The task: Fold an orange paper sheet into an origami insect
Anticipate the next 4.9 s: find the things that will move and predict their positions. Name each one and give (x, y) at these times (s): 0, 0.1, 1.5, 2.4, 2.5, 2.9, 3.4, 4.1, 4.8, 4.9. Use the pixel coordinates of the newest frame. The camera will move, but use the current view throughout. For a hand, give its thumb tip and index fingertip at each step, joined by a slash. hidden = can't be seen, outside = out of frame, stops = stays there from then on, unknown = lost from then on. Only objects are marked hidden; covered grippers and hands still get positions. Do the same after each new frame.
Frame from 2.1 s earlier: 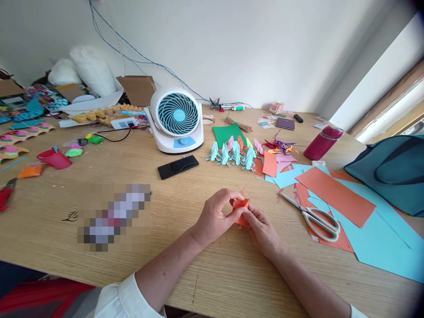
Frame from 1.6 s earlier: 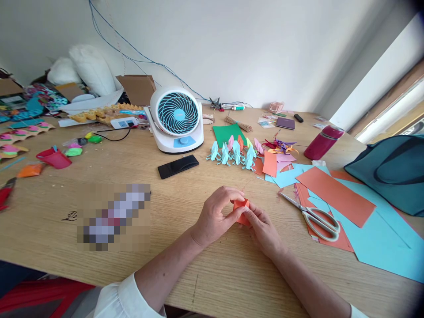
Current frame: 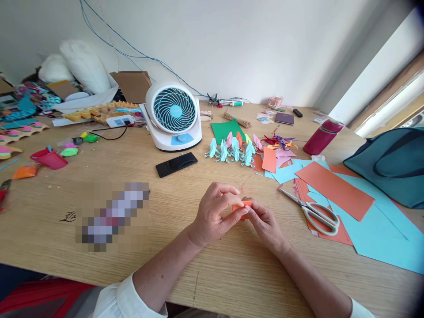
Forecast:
left hand: (247, 210)/(244, 206) (247, 210)/(244, 206) (247, 209)/(243, 207) (248, 220)/(238, 214) (249, 220)/(239, 213) (243, 209)/(238, 207) (242, 205)/(240, 203) (239, 200)/(241, 198) (239, 201)/(236, 203) (240, 201)/(236, 203)
right hand: (244, 208)/(238, 216) (244, 208)/(239, 217) (245, 207)/(239, 217) (245, 206)/(242, 217) (245, 206)/(242, 216) (245, 202)/(240, 213) (247, 202)/(242, 212) (248, 199)/(239, 209) (246, 201)/(238, 208) (245, 201)/(237, 207)

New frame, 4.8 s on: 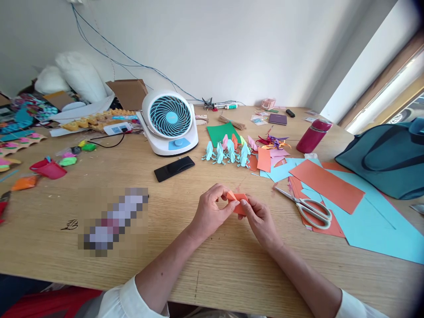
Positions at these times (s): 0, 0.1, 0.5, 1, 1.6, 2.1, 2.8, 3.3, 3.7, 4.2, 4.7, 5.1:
folded orange origami paper: (238, 202) (238, 203) (237, 202) (237, 203) (237, 204) (241, 204) (239, 204) (238, 206) (237, 206) (237, 208) (235, 208) (234, 210)
left hand: (235, 201)/(231, 202) (235, 201)/(232, 203) (234, 199)/(231, 202) (233, 201)/(230, 202) (236, 206)/(239, 199) (242, 207)/(239, 206) (242, 205)/(235, 209) (240, 203)/(232, 208) (239, 200)/(232, 210) (239, 200)/(233, 207) (238, 204)/(235, 206) (237, 200)/(234, 207)
right hand: (241, 200)/(234, 207) (240, 201)/(233, 207) (237, 205)/(233, 208) (234, 207)/(234, 210) (234, 209)/(230, 209) (237, 211)/(233, 211) (236, 210)/(233, 213) (236, 210)/(236, 217) (235, 209)/(237, 218) (235, 208)/(237, 217) (233, 209)/(237, 220) (231, 212)/(235, 221)

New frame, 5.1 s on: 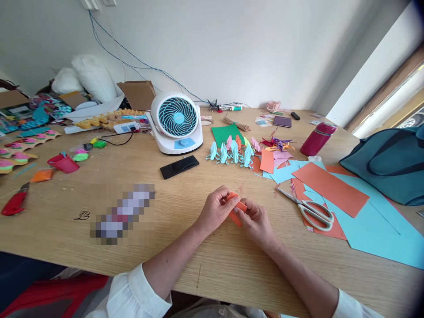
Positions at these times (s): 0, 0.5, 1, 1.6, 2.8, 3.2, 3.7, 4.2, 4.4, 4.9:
folded orange origami paper: (237, 208) (238, 205) (239, 201) (238, 201) (237, 202) (236, 206) (242, 200) (236, 196) (235, 196) (239, 194)
left hand: (239, 198)/(236, 204) (238, 193)/(238, 197) (236, 195)/(231, 201) (236, 193)/(231, 201) (235, 194)/(234, 205) (241, 198)/(239, 205) (242, 197)/(240, 199) (237, 193)/(234, 197) (238, 193)/(235, 198) (234, 191)/(236, 192)
right hand: (233, 209)/(237, 218) (237, 205)/(240, 212) (235, 203)/(235, 205) (236, 204)/(236, 206) (235, 205)/(238, 211) (233, 208)/(238, 214) (238, 202)/(241, 207) (237, 204)/(240, 209) (245, 199)/(236, 204) (240, 203)/(242, 206)

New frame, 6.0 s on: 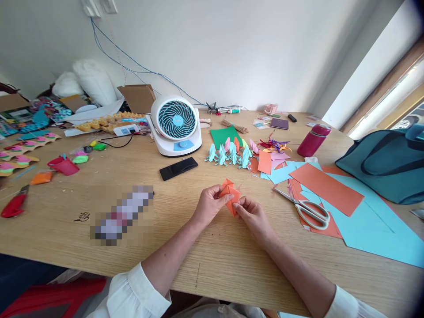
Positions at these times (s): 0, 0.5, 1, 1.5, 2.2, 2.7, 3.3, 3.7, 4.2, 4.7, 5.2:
folded orange origami paper: (231, 195) (233, 196) (232, 199) (231, 199) (230, 196) (228, 198) (231, 208) (231, 209) (230, 211) (232, 213) (231, 216)
left hand: (235, 195)/(230, 198) (235, 194)/(231, 200) (236, 196)/(232, 202) (230, 192)/(229, 197) (228, 194)/(230, 178) (223, 190)/(227, 179) (230, 197)/(240, 190) (231, 198)/(239, 193) (231, 197)/(237, 196) (233, 205)/(238, 199) (231, 204)/(234, 196)
right hand: (233, 203)/(236, 210) (235, 200)/(237, 208) (232, 207)/(237, 205) (237, 202)/(236, 196) (233, 211)/(234, 187) (238, 206)/(230, 197) (238, 213)/(230, 210) (240, 213)/(235, 216) (239, 212)/(233, 214) (244, 208)/(240, 211) (246, 208)/(238, 214)

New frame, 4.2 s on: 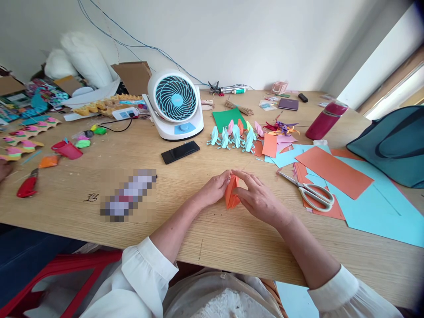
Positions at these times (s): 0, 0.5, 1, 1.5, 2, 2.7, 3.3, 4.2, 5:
folded orange origami paper: (232, 193) (234, 195) (232, 198) (232, 197) (236, 198) (244, 204) (246, 197) (248, 199) (248, 199)
left hand: (232, 179)/(239, 179) (235, 187)/(240, 182) (232, 187)/(235, 179) (233, 186)/(234, 180) (232, 188)/(238, 180) (245, 204)/(239, 200) (245, 207)/(242, 204) stops
right hand: (241, 194)/(234, 195) (246, 190)/(242, 192) (248, 190)/(239, 196) (248, 195)/(240, 201) (258, 198)/(246, 200) (260, 201)/(251, 200) (259, 199)/(253, 199) (267, 199)/(261, 200) (265, 201)/(263, 202)

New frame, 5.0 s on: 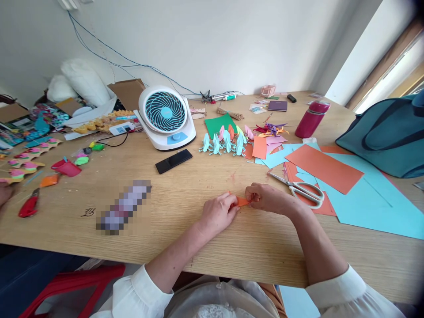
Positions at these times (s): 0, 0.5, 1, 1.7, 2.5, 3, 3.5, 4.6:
folded orange origami paper: (240, 202) (235, 199) (228, 203) (232, 197) (229, 209) (224, 213) (221, 210) (219, 208)
left hand: (237, 208)/(235, 209) (236, 205)/(238, 200) (231, 200)/(232, 197) (228, 194)/(231, 195) (229, 195)/(238, 194) (226, 193)/(232, 199) (222, 187)/(225, 196) (220, 187)/(231, 193)
right hand: (256, 203)/(253, 204) (249, 197)/(247, 198) (235, 195)/(231, 193) (232, 202)/(227, 197) (224, 208)/(231, 213) (224, 212)/(231, 216) (221, 208)/(227, 211) (218, 204)/(222, 208)

